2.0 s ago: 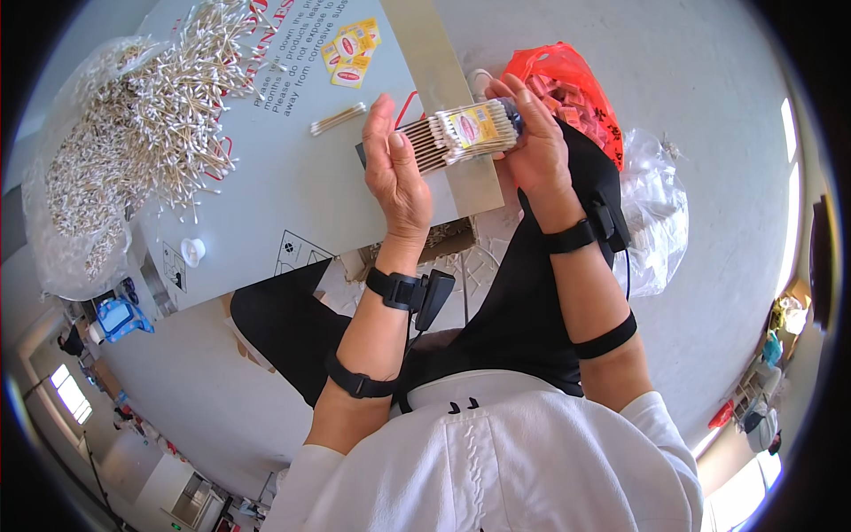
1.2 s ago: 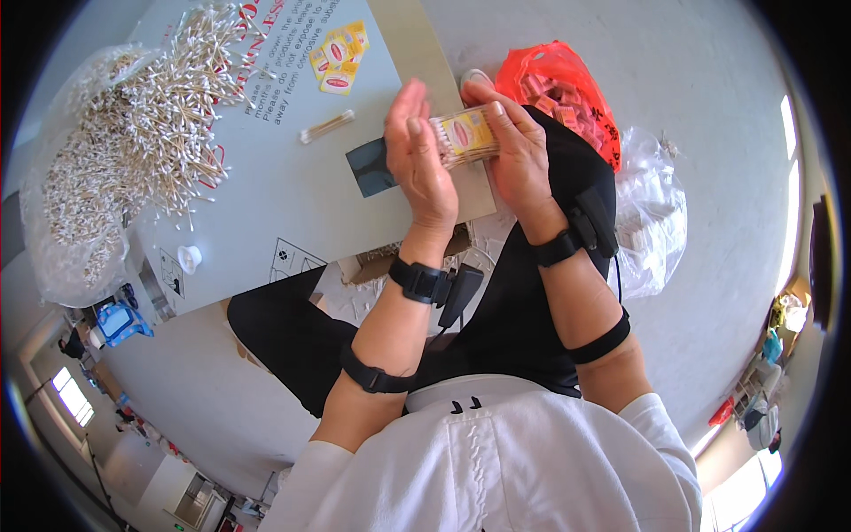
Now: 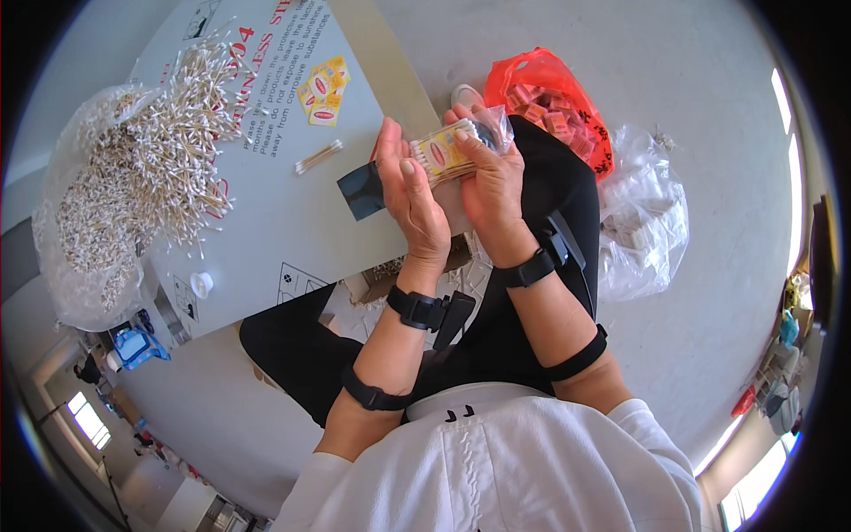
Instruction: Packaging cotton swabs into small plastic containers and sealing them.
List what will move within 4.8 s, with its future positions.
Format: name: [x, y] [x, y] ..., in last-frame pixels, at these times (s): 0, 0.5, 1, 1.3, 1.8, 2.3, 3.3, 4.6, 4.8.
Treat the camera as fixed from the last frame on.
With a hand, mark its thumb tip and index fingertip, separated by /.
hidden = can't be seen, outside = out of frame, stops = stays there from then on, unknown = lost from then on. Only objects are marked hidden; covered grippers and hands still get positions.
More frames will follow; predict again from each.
clear packet of cotton swabs with yellow label: [452, 149] [471, 142] [479, 141] [477, 141] [479, 139] [479, 139] [495, 132] [484, 136] [484, 136]
left hand: [404, 162]/[387, 122] [383, 153]/[401, 115] [374, 163]/[391, 131] [410, 184]/[413, 157] [384, 168]/[401, 146] [380, 158]/[406, 135] [507, 190]/[478, 116] [412, 186]/[417, 158] [408, 181]/[414, 154]
right hand: [457, 132]/[475, 108] [452, 134]/[466, 111] [472, 129]/[477, 104] [471, 128]/[476, 107] [480, 123]/[476, 102] [469, 125]/[470, 105] [508, 115]/[471, 100] [474, 124]/[468, 107] [474, 124]/[468, 106]

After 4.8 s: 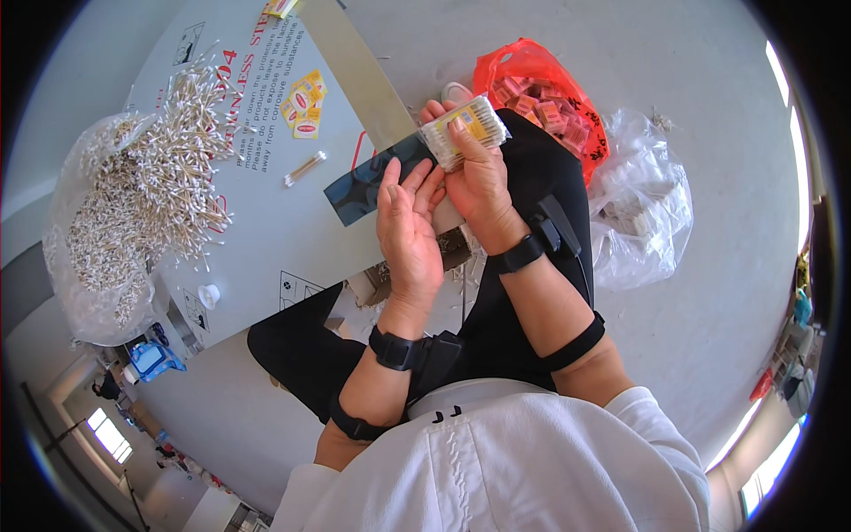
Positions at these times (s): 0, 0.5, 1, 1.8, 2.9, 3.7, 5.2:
clear packet of cotton swabs with yellow label: [464, 133] [516, 111] [417, 216] [378, 231] [381, 230] [372, 239] [366, 229]
left hand: [388, 185]/[396, 157] [392, 182]/[388, 157] [391, 243]/[392, 235] [370, 244]/[362, 242] [381, 245]/[389, 227] [361, 252]/[349, 253] [364, 223]/[357, 216]
right hand: [451, 121]/[447, 104] [517, 90]/[506, 79] [426, 177]/[406, 180] [402, 231]/[386, 222] [406, 224]/[392, 217] [400, 235]/[397, 236] [394, 230]/[386, 233]

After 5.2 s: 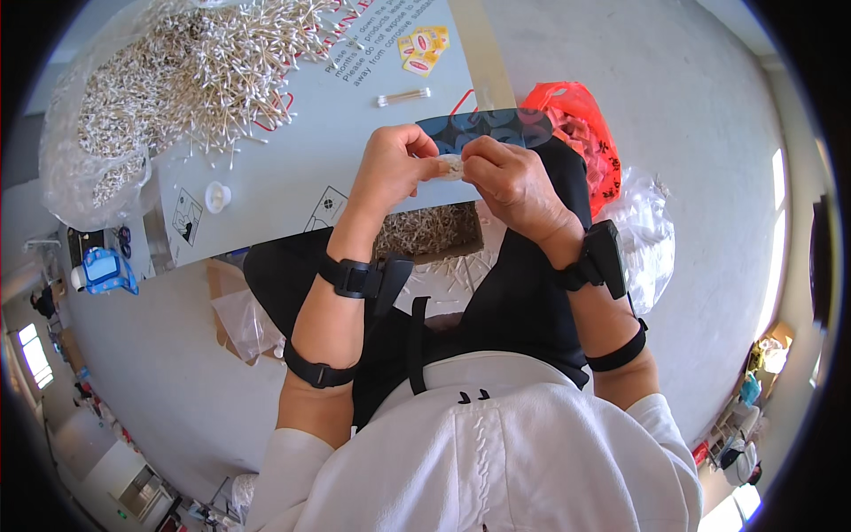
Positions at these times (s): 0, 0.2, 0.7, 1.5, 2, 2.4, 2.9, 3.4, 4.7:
clear packet of cotton swabs with yellow label: [449, 168] [454, 165] [453, 172] [449, 170] [435, 143] [436, 157] [434, 156] [435, 184] [428, 220]
left hand: [447, 163]/[439, 156] [441, 168]/[437, 156] [435, 172]/[431, 167] [441, 176]/[439, 164] [434, 173]/[437, 166] [442, 210]/[451, 168] [448, 205]/[449, 158] [457, 200]/[461, 181] [457, 226]/[456, 200]
right hand: [477, 177]/[477, 173] [480, 173]/[483, 169] [475, 170]/[481, 162] [464, 179]/[471, 171] [464, 177]/[467, 173] [455, 214]/[458, 207] [456, 207]/[459, 200] [461, 241]/[459, 231] [447, 241]/[452, 198]

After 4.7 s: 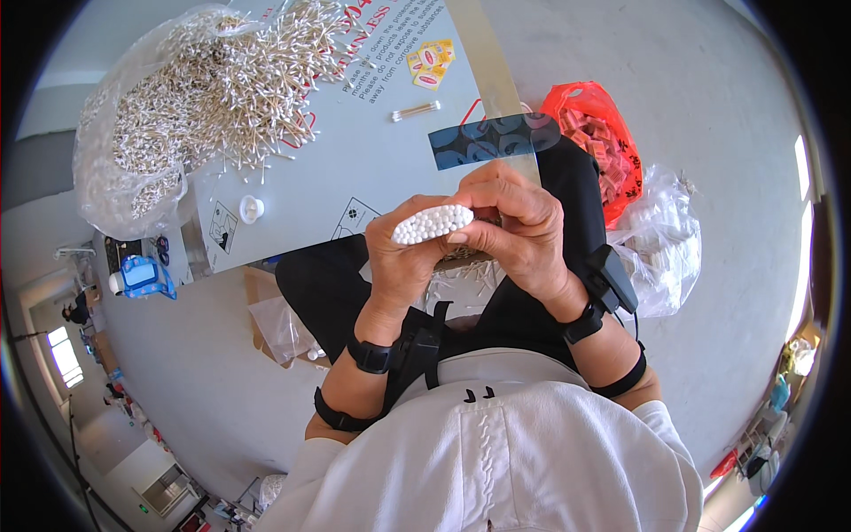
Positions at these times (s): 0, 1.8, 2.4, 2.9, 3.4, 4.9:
clear packet of cotton swabs with yellow label: [433, 225] [443, 164] [449, 171] stops
left hand: [463, 229]/[460, 206] [428, 165]/[429, 160] [452, 170]/[445, 167] [443, 171]/[438, 166] [425, 178]/[426, 173] [446, 175]/[444, 167]
right hand: [449, 243]/[451, 204] [457, 160]/[458, 157] [457, 170]/[460, 165] stops

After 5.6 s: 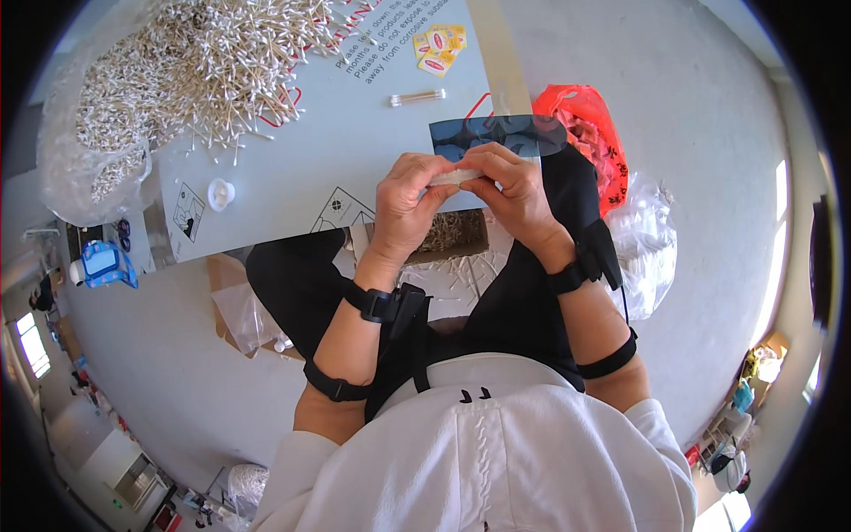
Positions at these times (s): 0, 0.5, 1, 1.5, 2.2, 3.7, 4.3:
clear packet of cotton swabs with yellow label: [455, 177] [453, 172] [453, 169] [451, 172] [448, 186] [443, 202] [441, 198]
left hand: [457, 188]/[451, 164] [450, 176]/[448, 157] [447, 173]/[445, 157] [445, 182]/[439, 164] [431, 181]/[428, 183] [441, 214]/[444, 185] [436, 209]/[438, 193]
right hand: [466, 183]/[459, 162] [465, 178]/[462, 156] [459, 178]/[455, 156] [463, 185]/[464, 162] [464, 184]/[466, 182] [454, 206]/[455, 183] [457, 206]/[461, 195]

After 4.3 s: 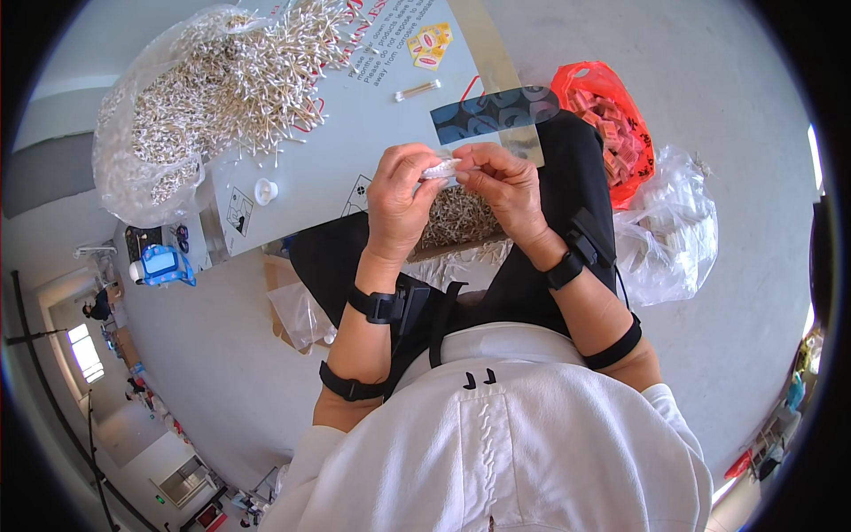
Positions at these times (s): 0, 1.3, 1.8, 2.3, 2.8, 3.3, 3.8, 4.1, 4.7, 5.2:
clear packet of cotton swabs with yellow label: [441, 170] [456, 188] [452, 194] [455, 199] [455, 191] [454, 191] [450, 186] [446, 186] [458, 191] [449, 191]
left hand: [441, 181]/[435, 164] [473, 202]/[461, 169] [482, 206]/[465, 178] [486, 213]/[470, 184] [473, 212]/[465, 174] [472, 208]/[464, 173] [460, 189]/[465, 165] [466, 191]/[466, 166] [469, 210]/[462, 171] [467, 212]/[459, 174]
right hand: [458, 176]/[459, 165] [459, 195]/[451, 168] [459, 199]/[446, 175] [458, 197]/[447, 176] [466, 193]/[454, 169] [466, 191]/[454, 168] [469, 187]/[460, 163] [468, 186]/[459, 161] [471, 194]/[458, 165] [463, 200]/[457, 168]

